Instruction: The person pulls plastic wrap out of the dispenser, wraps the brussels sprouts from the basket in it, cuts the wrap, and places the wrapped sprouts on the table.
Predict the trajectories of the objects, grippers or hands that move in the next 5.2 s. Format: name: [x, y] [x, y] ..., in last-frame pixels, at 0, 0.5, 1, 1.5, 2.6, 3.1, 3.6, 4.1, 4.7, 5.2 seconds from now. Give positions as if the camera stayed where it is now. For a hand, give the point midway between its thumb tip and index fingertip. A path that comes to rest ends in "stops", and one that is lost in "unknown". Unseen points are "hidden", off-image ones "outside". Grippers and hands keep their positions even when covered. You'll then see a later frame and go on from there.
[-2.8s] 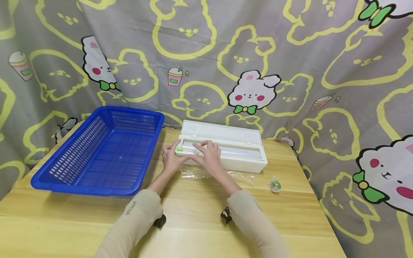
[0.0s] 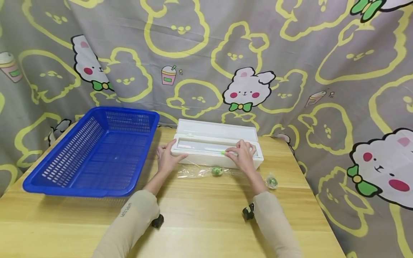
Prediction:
green slide cutter: [223, 153] [241, 154] [243, 154] [254, 155] [259, 155] stops
left hand: [180, 147] [181, 147] [181, 148] [181, 148] [181, 147] [181, 147] [180, 147] [182, 147] [186, 155] [185, 155]
right hand: [226, 153] [244, 155] [246, 156] [257, 155] [264, 154] [268, 154] [265, 157] [256, 157] [253, 159] [254, 159]

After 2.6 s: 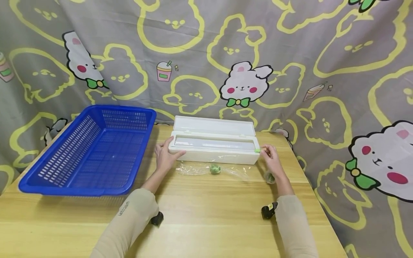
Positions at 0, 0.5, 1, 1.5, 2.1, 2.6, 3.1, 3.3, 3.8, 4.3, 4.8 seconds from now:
left hand: [178, 145] [178, 144] [177, 144] [179, 144] [183, 153] [182, 153] [180, 155] [180, 158] [179, 163] [179, 166] [179, 171]
right hand: [263, 150] [266, 150] [263, 153] [254, 153] [251, 155] [252, 155] [253, 160] [253, 165] [251, 173] [248, 175] [247, 177]

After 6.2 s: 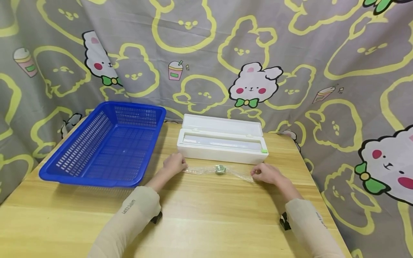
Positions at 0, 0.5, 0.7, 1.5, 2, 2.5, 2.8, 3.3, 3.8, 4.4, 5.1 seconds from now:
brussels sprout: [220, 170] [220, 170] [220, 170] [221, 169] [221, 172] [219, 182] [217, 186] [215, 190] [211, 192] stops
sheet of clear plastic wrap: [219, 171] [220, 171] [220, 171] [221, 169] [221, 173] [220, 184] [219, 189] [216, 196] [210, 199] [208, 200] [209, 194]
left hand: [184, 169] [184, 168] [187, 165] [220, 171] [221, 173] [220, 183] [220, 187] [217, 191] [211, 192] stops
right hand: [254, 177] [254, 178] [250, 175] [224, 170] [225, 176] [222, 188] [221, 190] [219, 198] [214, 202] [218, 203] [207, 206]

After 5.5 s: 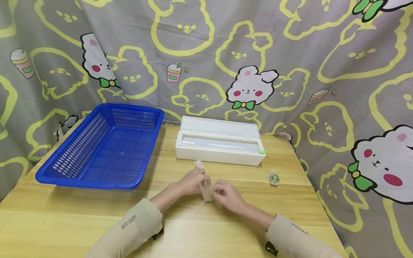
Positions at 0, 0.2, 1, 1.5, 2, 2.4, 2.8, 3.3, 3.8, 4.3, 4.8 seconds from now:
left hand: [208, 193] [208, 193] [202, 177] [209, 188] [209, 194] [208, 194] [208, 194] [208, 196] [208, 194] stops
right hand: [210, 195] [211, 191] [210, 189] [210, 189] [212, 182] [208, 186] [212, 184] [208, 183] [211, 185] [209, 195] [209, 195]

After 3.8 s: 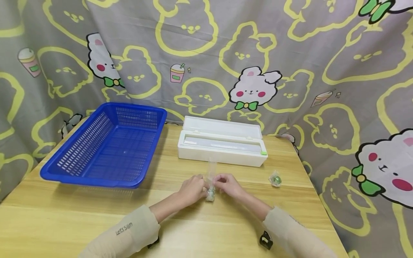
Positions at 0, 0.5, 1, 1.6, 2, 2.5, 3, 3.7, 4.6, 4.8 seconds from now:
sheet of clear plastic wrap: [211, 186] [210, 191] [210, 193] [213, 197] [209, 202] [209, 200] [210, 198] [212, 192] [209, 190] [209, 190]
left hand: [210, 194] [209, 194] [208, 192] [208, 193] [209, 196] [211, 199] [211, 199] [209, 178] [209, 184] [209, 186]
right hand: [213, 185] [210, 195] [211, 195] [214, 193] [213, 197] [210, 194] [210, 196] [210, 191] [213, 194] [213, 194]

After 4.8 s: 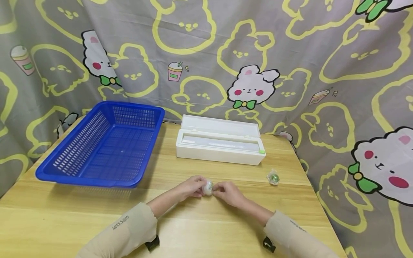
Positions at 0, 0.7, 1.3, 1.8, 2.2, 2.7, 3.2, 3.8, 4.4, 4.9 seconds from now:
left hand: [208, 185] [208, 188] [210, 189] [212, 188] [210, 191] [211, 193] [212, 195] [213, 196] [212, 193] [211, 188]

